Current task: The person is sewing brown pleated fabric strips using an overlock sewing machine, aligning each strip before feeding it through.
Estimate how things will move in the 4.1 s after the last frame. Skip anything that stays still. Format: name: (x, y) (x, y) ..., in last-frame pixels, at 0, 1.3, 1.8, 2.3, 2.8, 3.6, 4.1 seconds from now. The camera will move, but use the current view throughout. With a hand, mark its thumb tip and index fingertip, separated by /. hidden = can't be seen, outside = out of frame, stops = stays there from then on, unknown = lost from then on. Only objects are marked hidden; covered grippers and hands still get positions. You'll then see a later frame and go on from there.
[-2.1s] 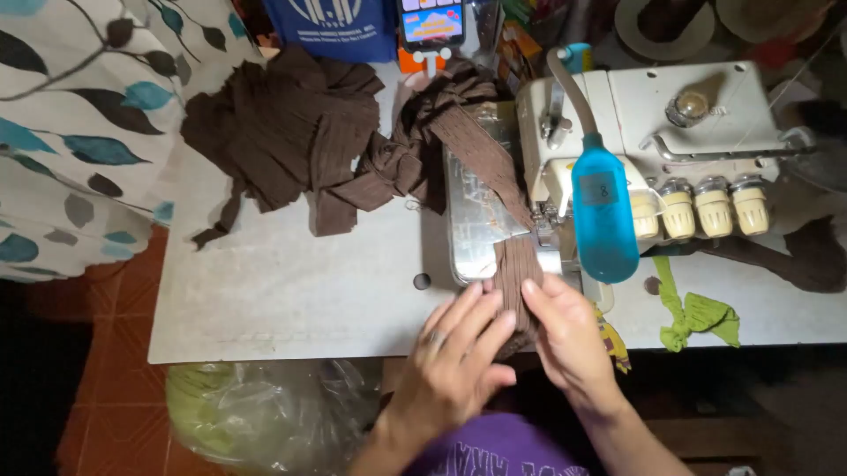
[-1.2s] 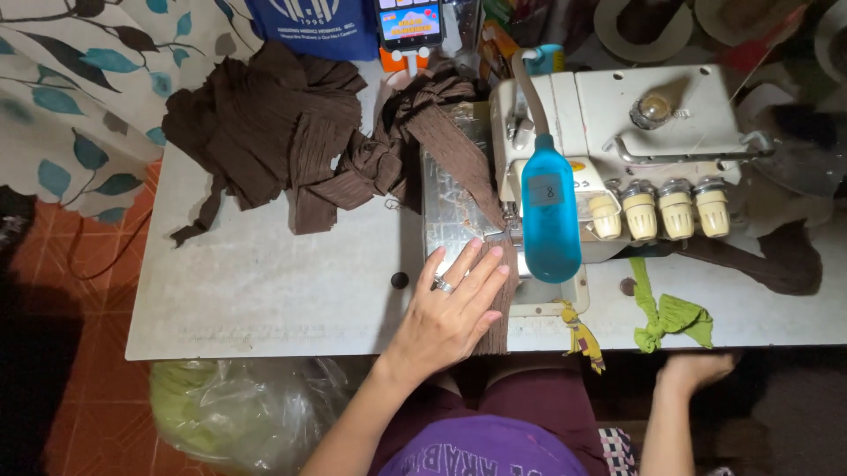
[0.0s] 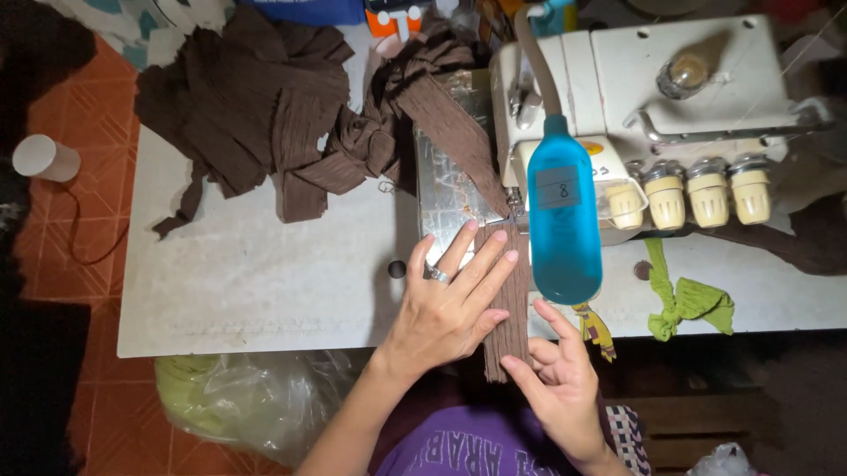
blue gooseneck lamp: (564, 217) (564, 217) (564, 217) (564, 217) (534, 175) (406, 181) (406, 181)
brown pleated fabric strip: (508, 301) (506, 316) (504, 321) (508, 328) (510, 323) (509, 324) (511, 316)
left hand: (512, 309)/(512, 254) (496, 302)/(505, 251) (496, 297)/(507, 251) (500, 297)/(505, 253) (562, 227)/(591, 244) (447, 295)/(445, 284) (511, 306)/(505, 253)
right hand: (509, 361)/(540, 301) (506, 386)/(505, 357) (505, 390)/(502, 360) (508, 395)/(507, 364) stops

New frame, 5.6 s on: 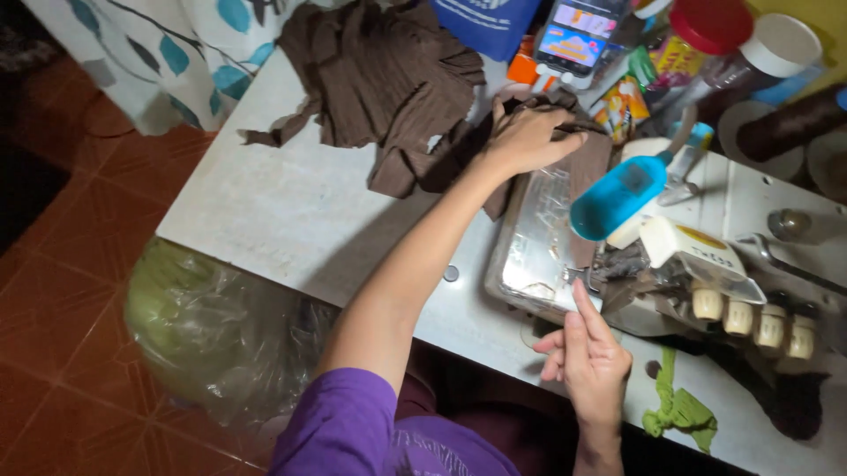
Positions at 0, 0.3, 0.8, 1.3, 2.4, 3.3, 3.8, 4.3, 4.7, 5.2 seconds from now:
brown pleated fabric strip: (585, 192) (619, 203) (619, 203) (619, 203) (619, 203) (619, 203) hidden hidden hidden hidden
brown pleated fabric strip: hidden hidden (408, 136) (430, 148) (568, 330) (574, 315) (578, 279) (583, 202) (595, 173) (595, 173)
brown pleated fabric strip: hidden hidden hidden hidden (428, 170) (428, 170) (428, 170) (428, 170) (413, 162) (423, 195)
left hand: (586, 134)/(572, 123) (461, 129)/(460, 117) (420, 202)/(418, 178) (466, 193)/(459, 195) (579, 349)/(582, 304) (587, 308)/(607, 243) (576, 216)/(609, 176) (589, 157)/(578, 125) (455, 201)/(434, 207) (403, 164)/(394, 158)
right hand: (571, 317)/(578, 282) (570, 406)/(581, 370) (521, 422)/(603, 395) (530, 412)/(508, 374) (548, 383)/(573, 348) (543, 384)/(552, 359) (555, 345)/(572, 319) (576, 310)/(581, 283) (543, 339)/(546, 300) (482, 368)/(477, 346)

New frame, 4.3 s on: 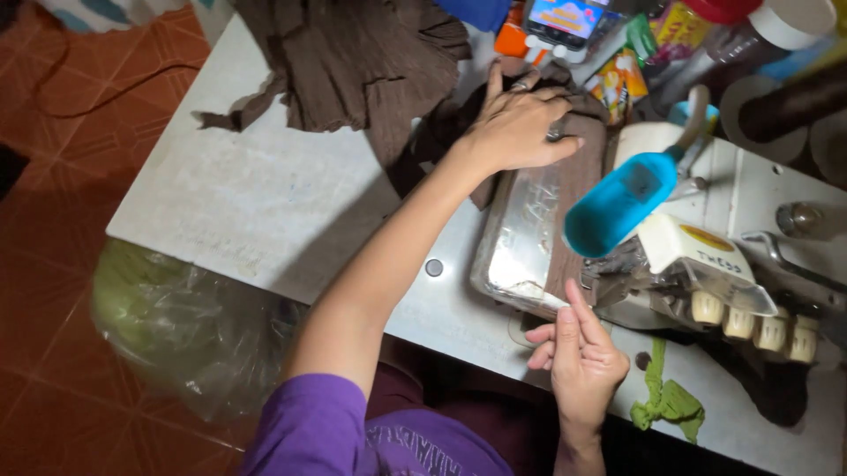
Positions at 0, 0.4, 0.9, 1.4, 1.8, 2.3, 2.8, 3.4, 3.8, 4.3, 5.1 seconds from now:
brown pleated fabric strip: (573, 192) (587, 165) (587, 165) (587, 165) (587, 165) (587, 165) (587, 165) (587, 165) hidden hidden hidden
brown pleated fabric strip: hidden hidden hidden (364, 99) (509, 274) (568, 339) (573, 326) (573, 303) (572, 268) (574, 179) (647, 165)
brown pleated fabric strip: (394, 139) (388, 150) (399, 186) (399, 186) (399, 186) (399, 186) (399, 186) (399, 186) (399, 186) (399, 186) (536, 392)
left hand: (580, 142)/(569, 106) (434, 194)/(411, 201) (376, 152)/(366, 146) (378, 107)/(377, 105) (525, 410)/(545, 350) (588, 289)/(569, 283) (598, 270)/(573, 270) (583, 294)/(590, 229) (595, 233)/(606, 135) (557, 118)/(559, 75) (538, 363)/(557, 361)
right hand: (564, 312)/(570, 282) (529, 345)/(533, 301) (463, 376)/(459, 352) (491, 389)/(486, 365) (511, 410)/(582, 320) (524, 380)/(511, 360) (526, 398)/(584, 364) (542, 369)/(561, 333) (561, 331)/(571, 299) (549, 312)/(570, 268) (551, 427)/(499, 394)

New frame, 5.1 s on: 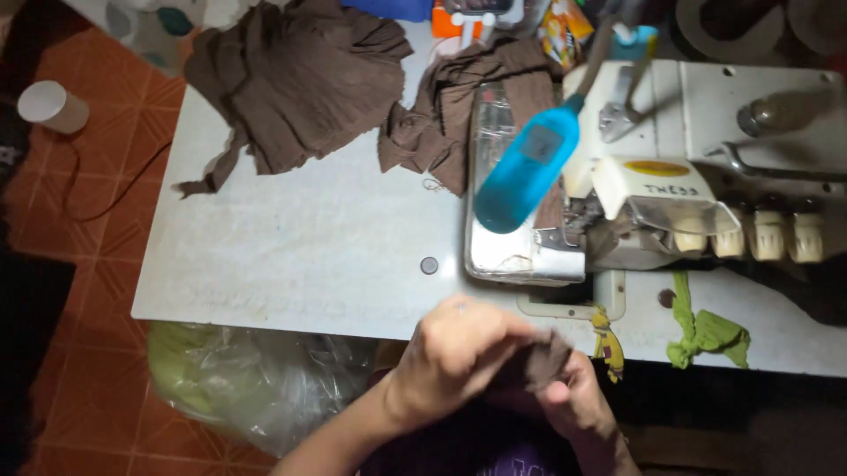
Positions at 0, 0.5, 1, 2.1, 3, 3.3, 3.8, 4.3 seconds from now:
brown pleated fabric strip: (536, 364) (543, 315) (557, 289) (525, 147) (515, 129) stops
stack of brown fabric strips: hidden hidden hidden hidden hidden (213, 111) (219, 81) (295, 210)
left hand: (521, 338)/(539, 331) (558, 254)/(569, 245) (542, 268)/(564, 231) (536, 126)/(525, 66) (361, 82)/(333, 45) (230, 121)/(224, 132) (202, 46)/(198, 49) (299, 260)/(283, 285)
right hand: (555, 394)/(508, 373) (526, 361)/(513, 337) (539, 359)/(573, 308) (546, 287)/(547, 252) (526, 337)/(513, 304) (527, 342)/(515, 305) (520, 361)/(501, 328) (505, 382)/(485, 349)

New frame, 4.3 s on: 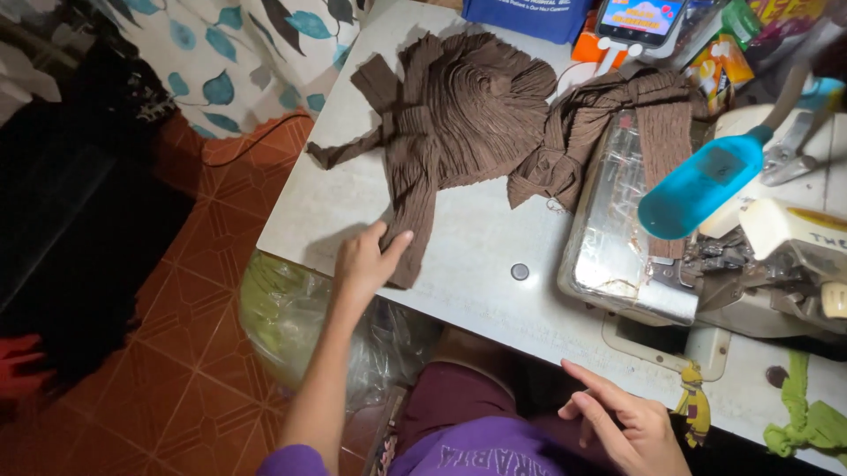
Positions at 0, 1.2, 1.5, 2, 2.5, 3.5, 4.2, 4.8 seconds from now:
brown pleated fabric strip: hidden (420, 149) (429, 143) (624, 375) (641, 339) (647, 309) (671, 160) (664, 187)
left hand: (407, 236)/(388, 255) (426, 103)/(406, 96) (435, 93)/(403, 116) (632, 366)/(668, 369) (681, 284)/(648, 278) (675, 292)/(674, 233) (676, 168)/(690, 112) (466, 262)/(448, 233)
right hand: (580, 402)/(565, 364) (582, 408)/(572, 367) (584, 406)/(577, 366) (590, 398)/(592, 367) (607, 391)/(605, 369) (619, 384)/(649, 352) (658, 324)/(667, 295) (619, 376)/(615, 346)

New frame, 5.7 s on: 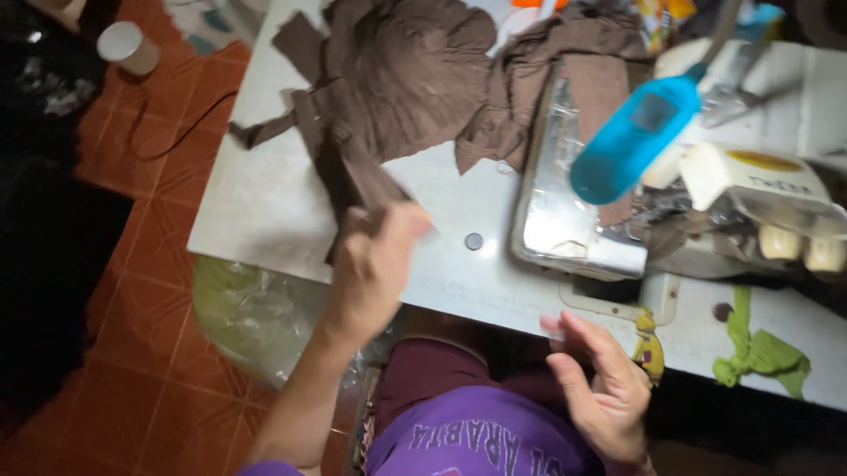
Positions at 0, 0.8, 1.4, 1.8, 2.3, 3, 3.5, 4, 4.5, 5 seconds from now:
brown pleated fabric strip: (373, 185) (638, 260) (634, 278) (613, 264) (616, 220) (595, 125) stops
brown pleated fabric strip: hidden hidden hidden hidden hidden hidden (344, 186) (341, 175) (478, 236) (617, 298)
left hand: (402, 225)/(422, 222) (625, 270)/(638, 252) (607, 284)/(628, 250) (623, 261)/(635, 183) (617, 132)/(624, 107) (507, 80)/(512, 59) (363, 252)/(367, 252) (349, 224)/(354, 226) (517, 330)/(510, 342) (611, 326)/(625, 269)
right hand: (554, 355)/(566, 316) (575, 321)/(578, 311) (582, 348)/(630, 299) (575, 352)/(602, 317) (592, 312)/(612, 278) (604, 301)/(617, 264) (566, 329)/(557, 309) (515, 317)/(499, 303) (440, 164)/(417, 154) (574, 319)/(564, 290)

